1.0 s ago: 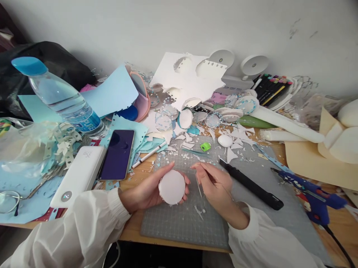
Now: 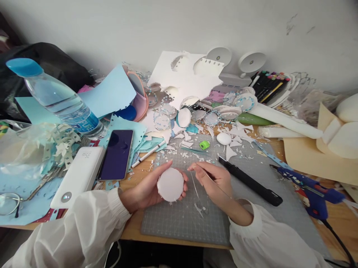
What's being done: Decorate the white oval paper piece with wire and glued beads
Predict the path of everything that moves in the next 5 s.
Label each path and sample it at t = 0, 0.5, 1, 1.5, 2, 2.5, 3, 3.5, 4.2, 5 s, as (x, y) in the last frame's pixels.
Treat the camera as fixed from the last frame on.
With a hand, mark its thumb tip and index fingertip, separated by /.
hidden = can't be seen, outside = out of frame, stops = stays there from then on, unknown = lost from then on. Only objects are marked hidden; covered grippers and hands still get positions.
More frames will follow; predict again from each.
white oval paper piece: (170, 185) (172, 185) (172, 184) (167, 170) (170, 172) (170, 168) (173, 173) (177, 171) (175, 177) (176, 178)
thin curled silver wire: (194, 183) (187, 186) (187, 171) (192, 181) (193, 183) (191, 182) (187, 183) (185, 180) (185, 184) (184, 184)
left hand: (173, 160)/(187, 181) (174, 159)/(187, 181) (174, 163)/(185, 177) (165, 172)/(173, 154) (174, 187)/(176, 157) (168, 192)/(172, 155) (168, 198)/(177, 157) (168, 173)/(179, 153) (176, 191)/(179, 164) (174, 196)/(179, 164)
right hand: (195, 165)/(188, 172) (187, 168)/(188, 183) (188, 166)/(182, 170) (184, 189)/(184, 167) (177, 205)/(182, 161) (175, 199)/(181, 165) (173, 193)/(183, 165) (175, 188)/(185, 165) (175, 201)/(183, 168) (180, 195)/(183, 173)

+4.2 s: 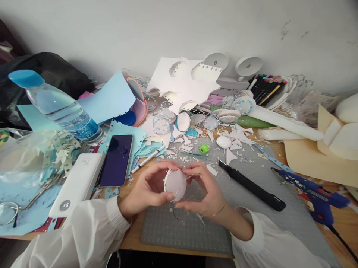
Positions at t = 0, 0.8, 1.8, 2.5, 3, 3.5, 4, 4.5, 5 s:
white oval paper piece: (175, 185) (175, 185) (167, 176) (163, 192) (167, 188) (167, 178) (168, 173) (170, 175) (172, 178)
thin curled silver wire: (186, 191) (185, 190) (196, 150) (193, 155) stops
blue hot glue gun: (314, 193) (314, 193) (314, 193) (314, 193) (337, 197) (295, 162) (227, 167) (223, 166) (224, 167)
left hand: (176, 199)/(179, 171) (174, 205)/(178, 171) (155, 162)/(173, 158) (146, 182)/(174, 170) (153, 183)/(175, 166) (151, 174)/(171, 160) (155, 169)/(170, 155) (157, 172)/(173, 158) (159, 174)/(175, 160)
right hand: (176, 209)/(182, 174) (180, 202)/(183, 179) (195, 145)/(209, 133) unknown

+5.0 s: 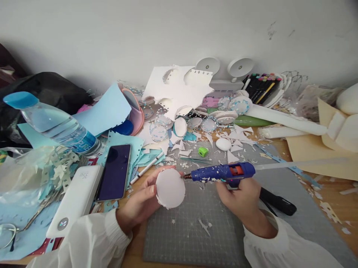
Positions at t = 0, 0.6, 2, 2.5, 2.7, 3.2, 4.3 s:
white oval paper piece: (170, 188) (174, 191) (178, 198) (177, 193) (176, 192) (176, 194) (170, 192)
blue hot glue gun: (223, 173) (226, 175) (220, 189) (222, 192) (219, 194) (218, 193) (225, 180)
left hand: (155, 186)/(172, 168) (160, 189)/(177, 172) (170, 195)/(186, 182) (167, 183)/(183, 179) (167, 182)/(184, 180) (168, 183)/(183, 182) (158, 181)/(178, 177)
right hand: (221, 175)/(225, 185) (221, 174)/(225, 183) (215, 182)/(219, 187) (210, 184)/(221, 186) (208, 184)/(218, 189) (209, 184)/(216, 187) (219, 175)/(222, 177)

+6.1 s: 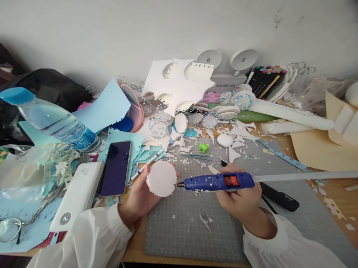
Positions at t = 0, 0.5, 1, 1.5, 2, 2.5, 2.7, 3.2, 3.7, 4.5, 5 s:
white oval paper piece: (162, 179) (165, 179) (175, 190) (175, 191) (174, 195) (171, 193) (168, 192) (164, 187) (162, 183) (165, 181) (170, 186)
blue hot glue gun: (219, 182) (231, 179) (222, 191) (219, 191) (220, 186) (224, 178) (225, 178) (225, 180) (223, 184) (221, 190) (224, 187)
left hand: (148, 163)/(173, 165) (152, 165)/(175, 167) (164, 180)/(182, 177) (164, 183)/(181, 179) (164, 187)/(183, 179) (158, 181)/(177, 175) (154, 177)/(178, 175) (150, 170)/(176, 172) (148, 168)/(175, 169) (150, 167)/(175, 167) (158, 176)/(178, 171)
right hand: (219, 177)/(219, 179) (215, 178)/(223, 181) (210, 179)/(220, 186) (210, 181)/(217, 186) (212, 177)/(218, 182) (216, 173)/(221, 180) (218, 173)/(222, 179) (220, 174)/(222, 178) (220, 179)/(221, 181) (217, 181)/(220, 186) (211, 179)/(221, 183)

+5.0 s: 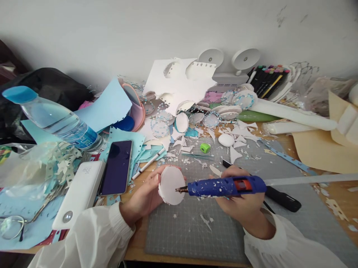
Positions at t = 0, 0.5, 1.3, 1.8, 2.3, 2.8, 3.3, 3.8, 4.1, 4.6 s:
white oval paper piece: (172, 185) (177, 190) (174, 191) (164, 177) (158, 175) (158, 177) (161, 177) (162, 177) (163, 184) (169, 195)
thin curled silver wire: (195, 157) (195, 157) (195, 157) (195, 157) (195, 157) (195, 157) (197, 155) (202, 164) (207, 171) (221, 184)
blue hot glue gun: (226, 187) (223, 192) (221, 190) (299, 161) (303, 177) stops
left hand: (159, 175)/(179, 170) (166, 183)/(182, 177) (163, 181)/(181, 176) (153, 164)/(168, 162) (149, 163)/(164, 162) (149, 165)/(162, 162) (153, 164)/(167, 164) (153, 165)/(166, 164) (154, 170)/(172, 168) (154, 181)/(181, 176)
right hand: (212, 178)/(223, 183) (210, 181)/(219, 188) (209, 180)/(220, 184) (277, 169)/(276, 166) (297, 186)/(298, 181) (230, 178)/(219, 164) (205, 159)/(206, 161) (209, 157)/(210, 159) (247, 171)/(241, 178) (235, 211)/(234, 209)

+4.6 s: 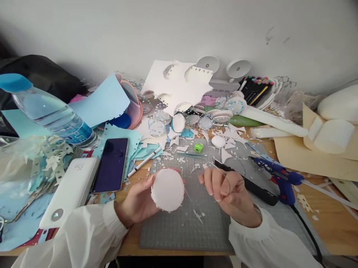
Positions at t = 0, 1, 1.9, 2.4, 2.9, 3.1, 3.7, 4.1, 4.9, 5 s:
white oval paper piece: (168, 190) (167, 186) (173, 185) (170, 179) (171, 188) (173, 190) (168, 186) (166, 191) (176, 188) (176, 187)
thin curled silver wire: (215, 179) (217, 178) (201, 174) (197, 170) (199, 170) (200, 171) (202, 166) (198, 172) (194, 183) (194, 181)
left hand: (155, 177)/(179, 173) (156, 172)/(179, 172) (163, 176)/(178, 170) (167, 187)/(169, 163) (162, 191)/(175, 169) (163, 192)/(176, 170) (155, 183)/(172, 167) (148, 186)/(172, 170) (169, 197)/(177, 171) (171, 199)/(177, 171)
right hand: (228, 201)/(227, 200) (211, 212)/(207, 218) (205, 207)/(201, 199) (196, 186)/(200, 185) (211, 192)/(201, 180) (211, 193)/(203, 181) (218, 175)/(216, 163) (219, 170)/(214, 161) (209, 203)/(194, 193) (207, 205)/(192, 194)

